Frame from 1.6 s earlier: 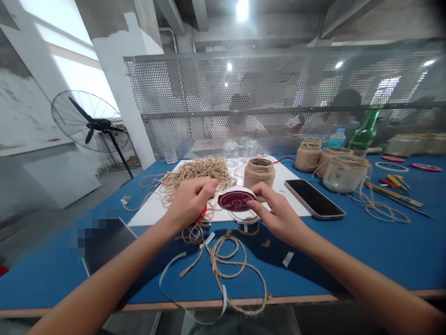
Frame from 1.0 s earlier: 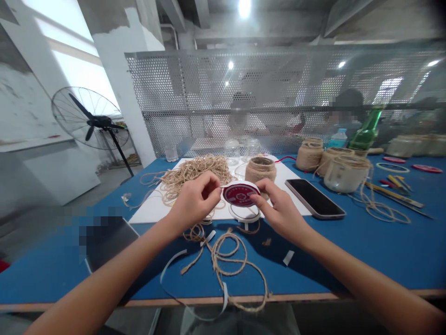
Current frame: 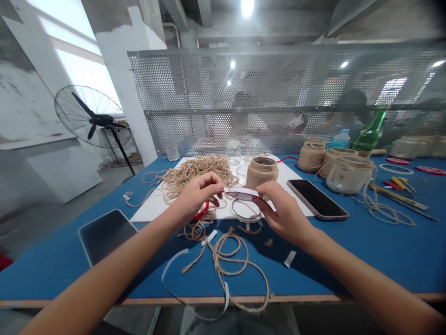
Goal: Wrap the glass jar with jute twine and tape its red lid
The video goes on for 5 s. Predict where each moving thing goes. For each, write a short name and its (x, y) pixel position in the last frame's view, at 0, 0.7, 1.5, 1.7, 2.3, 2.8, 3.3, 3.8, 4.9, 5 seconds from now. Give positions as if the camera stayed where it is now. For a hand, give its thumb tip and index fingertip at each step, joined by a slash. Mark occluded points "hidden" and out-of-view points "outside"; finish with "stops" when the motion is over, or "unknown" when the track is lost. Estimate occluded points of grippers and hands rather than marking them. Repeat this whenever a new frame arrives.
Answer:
red round lid: (244, 195) (239, 189) (241, 191) (243, 193) (247, 201) (249, 207) (248, 210) (243, 209) (243, 211) (241, 212)
left hand: (226, 187)/(221, 190) (221, 179)/(220, 183) (220, 178)/(220, 182) (222, 180)/(221, 186) (230, 186)/(227, 193) (235, 192)/(231, 199) (226, 182)/(230, 200) (239, 202)/(230, 210) (231, 209)/(234, 206) (231, 211)/(236, 205)
right hand: (256, 199)/(256, 202) (256, 198)/(256, 202) (260, 202)/(257, 206) (262, 204)/(257, 209) (265, 212)/(258, 216) (267, 220)/(262, 224) (271, 223)/(269, 234) (248, 216)/(240, 214) (250, 211)/(246, 205) (248, 213)/(244, 203)

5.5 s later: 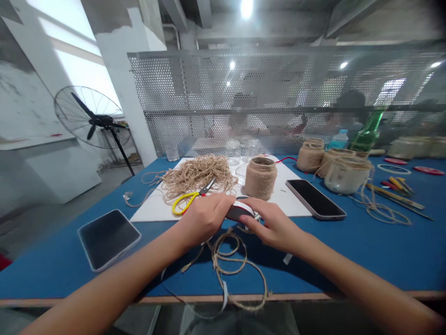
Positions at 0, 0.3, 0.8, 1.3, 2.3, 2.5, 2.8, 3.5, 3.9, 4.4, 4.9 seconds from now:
red round lid: (240, 210) (241, 208) (245, 224) (248, 207) (249, 209) (248, 209) (249, 205) (249, 205) (250, 201) (248, 193) (245, 205)
left hand: (229, 211)/(233, 207) (229, 209)/(239, 199) (231, 219)/(248, 209) (227, 206)/(230, 206) (229, 212)/(230, 210) (230, 211)/(229, 210) (228, 210)/(233, 206) (229, 208)/(230, 207) (229, 204)/(226, 206) (216, 200)/(217, 201) (208, 188)/(208, 189)
right hand: (243, 217)/(235, 208) (246, 214)/(238, 207) (241, 210)/(237, 213) (250, 198)/(247, 199) (249, 199)/(248, 201) (249, 198)/(248, 200) (251, 195)/(252, 198) (251, 196)/(252, 199) (254, 192)/(254, 195) (255, 198)/(257, 190) (254, 199)/(258, 201)

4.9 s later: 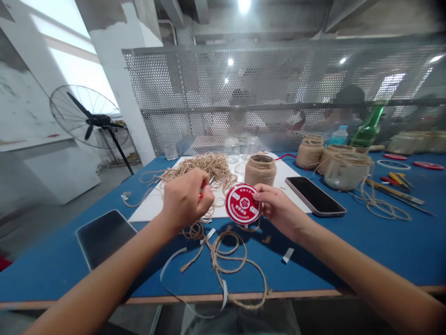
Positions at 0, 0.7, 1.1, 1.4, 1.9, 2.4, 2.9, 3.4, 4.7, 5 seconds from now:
red round lid: (244, 204) (266, 179) (278, 168) (283, 166) (288, 166) (295, 164) (299, 160) (300, 157) (294, 220) (295, 228)
long white tape backing strip: (218, 207) (222, 176) (226, 174) (233, 175) (231, 170) (228, 168) (228, 168) (223, 207) (152, 196) (152, 196)
left hand: (206, 187)/(205, 188) (192, 176)/(192, 177) (189, 175)/(189, 177) (188, 174)/(188, 177) (176, 168)/(176, 170) (170, 167)/(170, 169) (173, 173)/(172, 175) (177, 166)/(175, 166) (234, 216)/(235, 216) (234, 206)/(231, 205)
right hand: (253, 197)/(257, 199) (273, 181)/(269, 173) (285, 176)/(284, 163) (288, 172)/(289, 164) (293, 170)/(295, 162) (302, 169)/(304, 161) (305, 165)/(307, 159) (306, 161)/(313, 161) (286, 208)/(285, 213) (286, 216)/(286, 220)

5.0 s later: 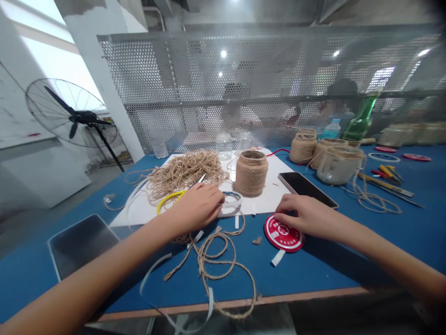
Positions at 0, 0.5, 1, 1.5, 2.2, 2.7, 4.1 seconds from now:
red round lid: (284, 232) (279, 245) stops
thin white tape roll: (229, 203) (224, 192) (224, 195) (210, 197) (209, 194) (208, 189) (211, 217)
small white paper scrap: (277, 258) (277, 258) (277, 258) (280, 260) (268, 240) hidden hidden
left hand: (223, 206)/(220, 205) (225, 208)/(220, 205) (230, 214)/(224, 209) (225, 211)/(219, 207) (222, 205)/(216, 202) stops
right hand: (277, 215)/(278, 219) (277, 221)/(274, 216) (250, 215)/(250, 207) (290, 253)/(272, 252) (274, 234)/(273, 240) (229, 207)/(226, 201) (246, 190)/(247, 193)

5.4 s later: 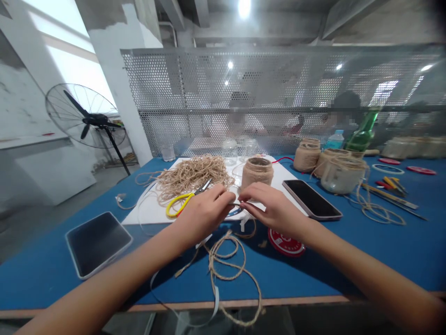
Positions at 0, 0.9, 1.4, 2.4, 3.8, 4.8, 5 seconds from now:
thin white tape roll: (232, 211) (217, 200) stops
short piece of white tape: hidden hidden hidden (237, 206) (233, 201) (243, 191) (242, 191)
left hand: (231, 206)/(232, 203) (234, 209)/(231, 206) (236, 209)/(234, 207) (235, 205)/(235, 208) (232, 205)/(230, 202) (235, 200)/(238, 200) (240, 203)/(244, 205)
right hand: (244, 205)/(241, 205) (241, 210)/(241, 210) (242, 208)/(243, 209) (246, 207)/(242, 208) (242, 205)/(237, 206) (254, 189)/(245, 187) (255, 189)/(243, 182)

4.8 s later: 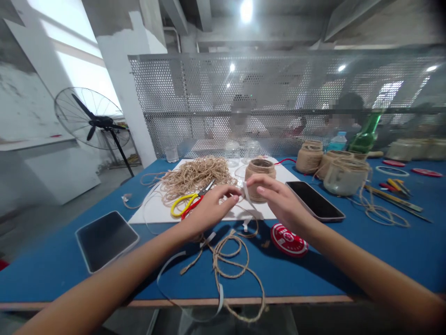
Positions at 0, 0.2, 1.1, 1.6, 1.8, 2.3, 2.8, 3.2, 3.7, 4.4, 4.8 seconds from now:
short piece of white tape: (247, 192) (245, 191) (288, 221) (278, 219) (284, 226) (286, 223) (282, 225) (282, 225) stops
left hand: (238, 200)/(241, 200) (244, 203)/(247, 205) (278, 227)/(278, 229) (265, 223)/(266, 226) (275, 226)/(270, 229) (279, 221)/(275, 226) (275, 222)/(271, 229) (274, 222)/(269, 229) (276, 223)/(270, 229) stops
right hand: (258, 189)/(249, 188) (258, 189)/(247, 183) (300, 239)/(293, 200) (296, 258)/(287, 210) (305, 245)/(294, 210) (305, 245)/(293, 220) (301, 243)/(287, 223) (301, 242)/(288, 226) (302, 241)/(290, 224) (304, 244)/(292, 233) (304, 239)/(292, 230)

